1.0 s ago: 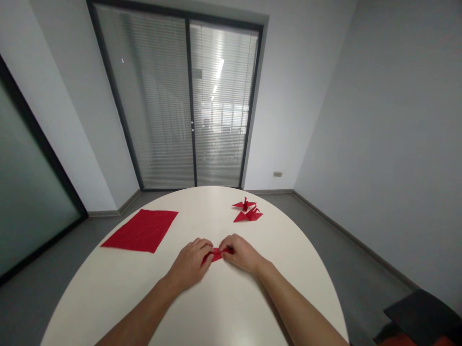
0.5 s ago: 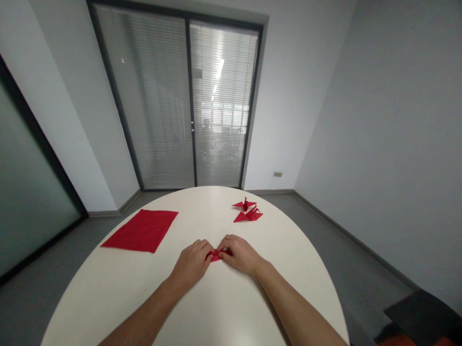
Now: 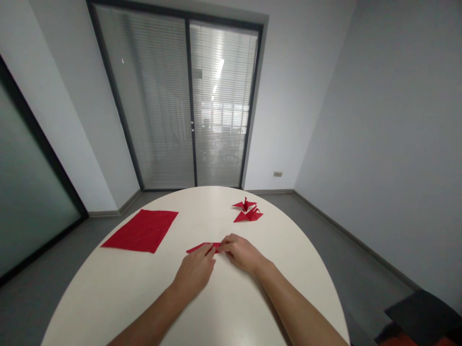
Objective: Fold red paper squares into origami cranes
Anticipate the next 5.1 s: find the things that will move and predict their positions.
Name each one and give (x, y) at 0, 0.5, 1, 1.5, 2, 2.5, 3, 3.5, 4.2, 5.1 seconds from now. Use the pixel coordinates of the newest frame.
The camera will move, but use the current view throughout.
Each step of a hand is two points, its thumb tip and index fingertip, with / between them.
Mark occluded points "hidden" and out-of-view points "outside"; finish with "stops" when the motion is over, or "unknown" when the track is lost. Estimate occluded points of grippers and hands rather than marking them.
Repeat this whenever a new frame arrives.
red origami paper crane: (214, 247) (212, 244) (209, 245) (211, 246) (211, 254) stops
left hand: (212, 259)/(218, 249) (213, 264)/(215, 244) (200, 254)/(193, 240) (206, 257)/(212, 248) (199, 259)/(213, 251) (199, 261)/(211, 249) (202, 252)/(211, 248) (203, 244)/(208, 246) (205, 245)/(208, 233) (204, 244)/(208, 235)
right hand: (227, 250)/(214, 253) (210, 259)/(212, 239) (214, 258)/(220, 238) (225, 248)/(224, 231) (222, 261)/(210, 251) (218, 257)/(213, 252) (221, 250)/(214, 252) (221, 249)/(217, 252) (218, 245)/(217, 250) (215, 255)/(211, 254)

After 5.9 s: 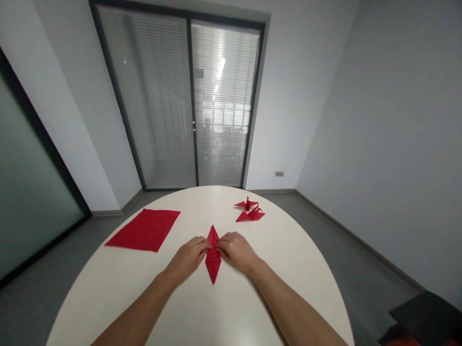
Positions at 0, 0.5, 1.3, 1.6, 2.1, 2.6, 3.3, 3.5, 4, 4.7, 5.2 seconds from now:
red origami paper crane: (213, 253) (214, 242) (217, 240) (219, 251) (220, 253) (222, 252) (227, 257) (226, 258) (220, 244) stops
left hand: (206, 250)/(214, 251) (205, 244)/(214, 241) (214, 238)/(213, 235) (215, 240)/(217, 237) (215, 240)/(217, 239) (218, 244)/(216, 241) (220, 251)/(219, 249) (220, 251)/(220, 253) (216, 240)/(212, 242) (220, 247)/(216, 244) (219, 243)/(214, 241)
right hand: (219, 249)/(217, 251) (221, 241)/(217, 242) (221, 236)/(219, 235) (222, 239)/(217, 238) (220, 241)/(218, 239) (220, 241)/(218, 235) (219, 244)/(217, 247) (219, 246)/(217, 249) (219, 243)/(218, 241) (224, 239)/(225, 233) (219, 248)/(216, 242)

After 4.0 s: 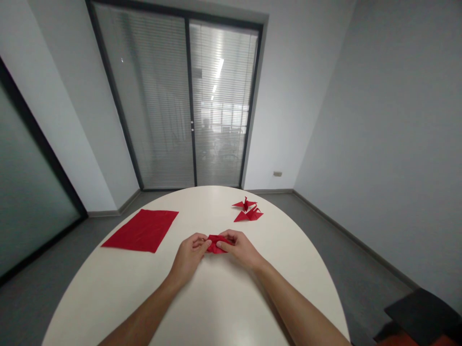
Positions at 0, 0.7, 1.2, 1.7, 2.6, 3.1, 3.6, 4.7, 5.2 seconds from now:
left hand: (213, 240)/(210, 242) (217, 247)/(213, 244) (217, 243)/(212, 242) (217, 246)/(212, 247) (214, 245)/(213, 244) (215, 243)/(212, 241) (215, 244)/(212, 234) (215, 244)/(214, 243) (217, 248)/(216, 250)
right hand: (217, 244)/(216, 241) (221, 239)/(222, 233) (216, 248)/(214, 242) (219, 247)/(216, 245) (222, 244)/(218, 243) (221, 242)/(217, 243) (219, 246)/(218, 235) (218, 244)/(218, 246) (219, 244)/(218, 247)

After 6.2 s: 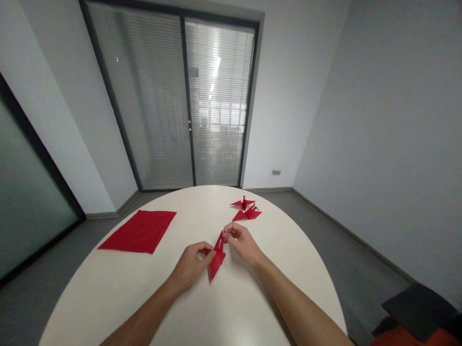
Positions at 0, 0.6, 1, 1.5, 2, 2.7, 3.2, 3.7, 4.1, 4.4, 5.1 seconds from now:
red origami paper crane: (217, 257) (217, 253) (217, 251) (216, 250) (215, 246) (214, 255) (212, 256) (217, 242) (214, 243) (212, 245) (213, 240)
left hand: (215, 252)/(217, 256) (214, 248)/(216, 251) (213, 245)/(215, 247) (213, 246)/(215, 247) (212, 242)/(212, 242) (205, 237)/(205, 238) (207, 239)/(205, 241) (204, 239)/(203, 235) (209, 243)/(206, 242) stops
right hand: (222, 235)/(223, 235) (224, 235)/(225, 237) (219, 238)/(223, 241) (219, 236)/(220, 241) (215, 245)/(217, 248) (215, 253)/(218, 256) (213, 257)/(216, 255) (219, 239)/(218, 241) (218, 242)/(214, 242) (220, 246)/(211, 243) (218, 243)/(220, 237)

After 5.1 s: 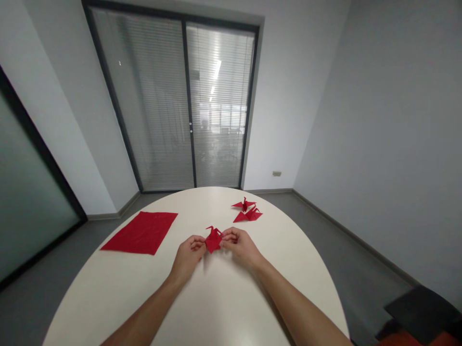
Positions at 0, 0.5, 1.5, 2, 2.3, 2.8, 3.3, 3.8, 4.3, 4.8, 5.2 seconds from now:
red origami paper crane: (214, 241) (215, 240) (250, 221) stops
red paper square: (142, 233) (142, 233) (142, 233) (142, 233) (142, 233) (140, 233) (187, 252) (208, 269) (212, 264) (210, 267) (207, 265)
left hand: (211, 244)/(206, 243) (210, 243)/(208, 244) (205, 249)/(206, 245) (205, 252)/(207, 248) (203, 250)/(206, 246) (174, 239)/(164, 230) (208, 257)/(209, 260) (201, 253)/(208, 239) (201, 255)/(206, 242) (205, 258)/(209, 243) (200, 255)/(201, 239)
right hand: (219, 244)/(221, 238) (221, 245)/(226, 234) (249, 224)/(258, 225) (253, 226)/(260, 227) (251, 226)/(259, 226) (259, 224)/(262, 221) (225, 236)/(220, 232) (217, 258)/(206, 250) (206, 260)/(209, 240) (206, 268)/(207, 239) (207, 267)/(212, 237)

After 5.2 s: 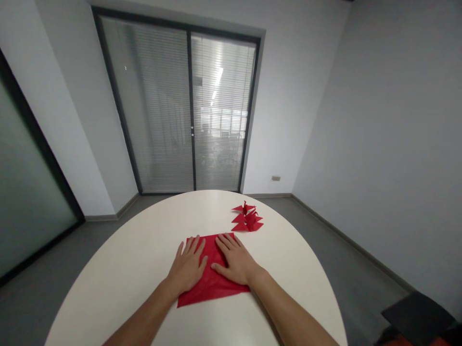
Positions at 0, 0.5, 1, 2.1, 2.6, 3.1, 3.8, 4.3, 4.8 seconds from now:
red paper square: (213, 265) (213, 265) (211, 261) (208, 250) stops
left hand: (204, 257)/(204, 241) (209, 262)/(211, 245) (202, 256)/(203, 239) (206, 285)/(208, 263) (204, 277)/(207, 270) (197, 272)/(197, 273) (200, 249)/(202, 252) (198, 246)/(194, 248) (190, 245)/(187, 230)
right hand: (212, 268)/(216, 240) (209, 277)/(211, 243) (215, 287)/(214, 245) (222, 283)/(215, 257) (220, 274)/(216, 260) (232, 261)/(229, 264) (231, 239)/(234, 248) (227, 242)/(230, 245) (228, 241)/(228, 238)

